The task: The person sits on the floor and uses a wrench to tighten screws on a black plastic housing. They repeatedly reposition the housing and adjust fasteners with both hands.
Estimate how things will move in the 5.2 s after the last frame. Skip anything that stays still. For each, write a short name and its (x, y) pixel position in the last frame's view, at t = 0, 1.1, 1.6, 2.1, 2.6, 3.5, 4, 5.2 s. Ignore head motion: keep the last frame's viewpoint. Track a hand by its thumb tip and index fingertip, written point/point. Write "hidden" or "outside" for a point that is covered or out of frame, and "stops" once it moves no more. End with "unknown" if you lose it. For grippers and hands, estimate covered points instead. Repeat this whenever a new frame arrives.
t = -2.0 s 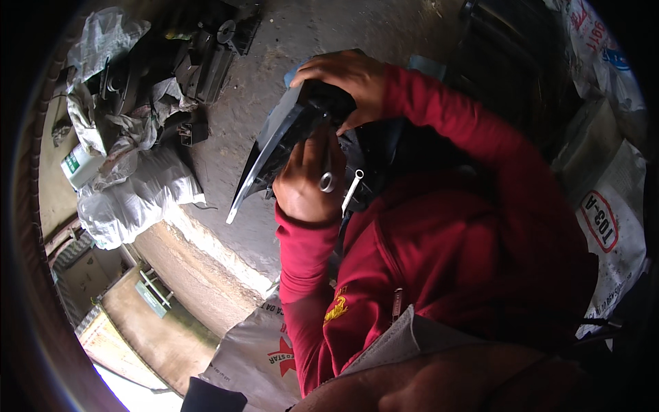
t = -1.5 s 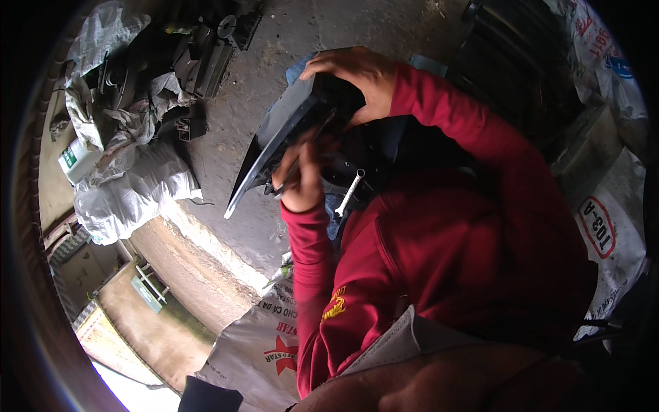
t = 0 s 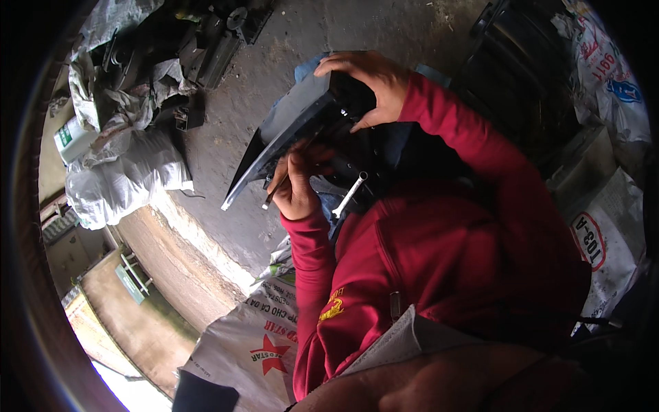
metal combination wrench: (280, 183) (373, 145) (304, 184) (390, 125) (329, 179) (384, 149) (320, 170) (377, 114)
left hand: (296, 150)/(310, 133) (361, 126)/(353, 126) (321, 145)/(325, 139) (354, 125)/(356, 122) (341, 147)/(335, 137) (361, 134)/(356, 126) (339, 141)/(337, 136) (380, 116)/(380, 108)
right hand: (351, 124)/(320, 74) (349, 122)/(315, 78) (352, 128)/(317, 79) (344, 127)/(317, 83) (352, 130)/(316, 81) (355, 124)/(321, 80) (357, 126)/(325, 77) (365, 99)/(344, 59)

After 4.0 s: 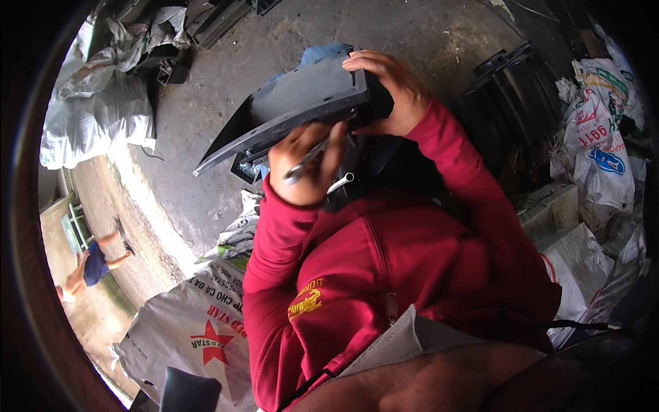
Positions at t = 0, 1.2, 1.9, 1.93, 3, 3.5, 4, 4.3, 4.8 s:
metal combination wrench: (310, 158) (379, 118) (359, 171) (350, 176) (317, 168) (378, 133) (401, 114) (426, 105) (347, 126)
left hand: (338, 133)/(336, 128) (383, 120)/(382, 113) (343, 148)/(351, 131) (340, 149)/(350, 131) (338, 136)/(343, 117) (372, 127)/(373, 121) (384, 125)/(378, 117) (395, 119)/(387, 112) (362, 122)/(365, 112)
right hand: (354, 124)/(345, 66) (369, 100)/(366, 56) (355, 127)/(337, 73) (353, 127)/(336, 73) (349, 125)/(343, 66) (372, 110)/(371, 59) (371, 99)/(370, 53) (373, 96)/(370, 54) (367, 113)/(366, 58)

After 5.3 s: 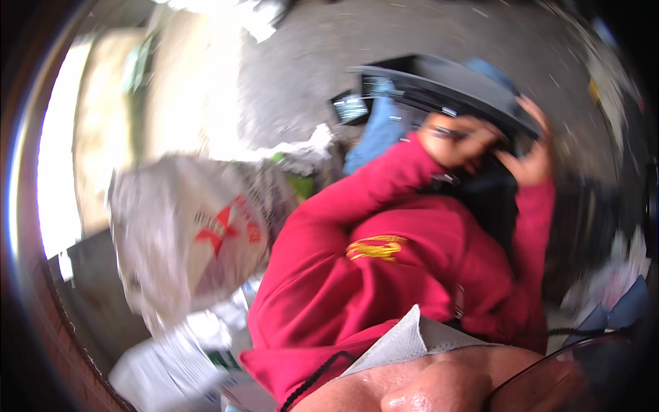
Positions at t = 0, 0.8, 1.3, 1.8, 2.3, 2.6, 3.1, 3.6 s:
black plastic housing: (450, 95) (470, 98) (469, 99) (476, 102) (473, 103) (465, 102) (470, 97) (469, 106)
metal combination wrench: (453, 134) (491, 162) (467, 152) (440, 139) (423, 139) (466, 174) (517, 188) (470, 171)
left hand: (486, 136)/(495, 140) (497, 145)/(504, 137) (487, 138)/(496, 133) (469, 133)/(477, 133) (469, 130)/(482, 126) (488, 153)/(501, 144) (513, 157)/(514, 150) (491, 156)/(503, 147)
right hand: (495, 145)/(523, 105) (482, 138)/(514, 104) (481, 149)/(511, 107) (479, 148)/(516, 110) (483, 146)/(519, 107) (483, 149)/(515, 105) (497, 142)/(520, 112) (487, 151)/(521, 115)

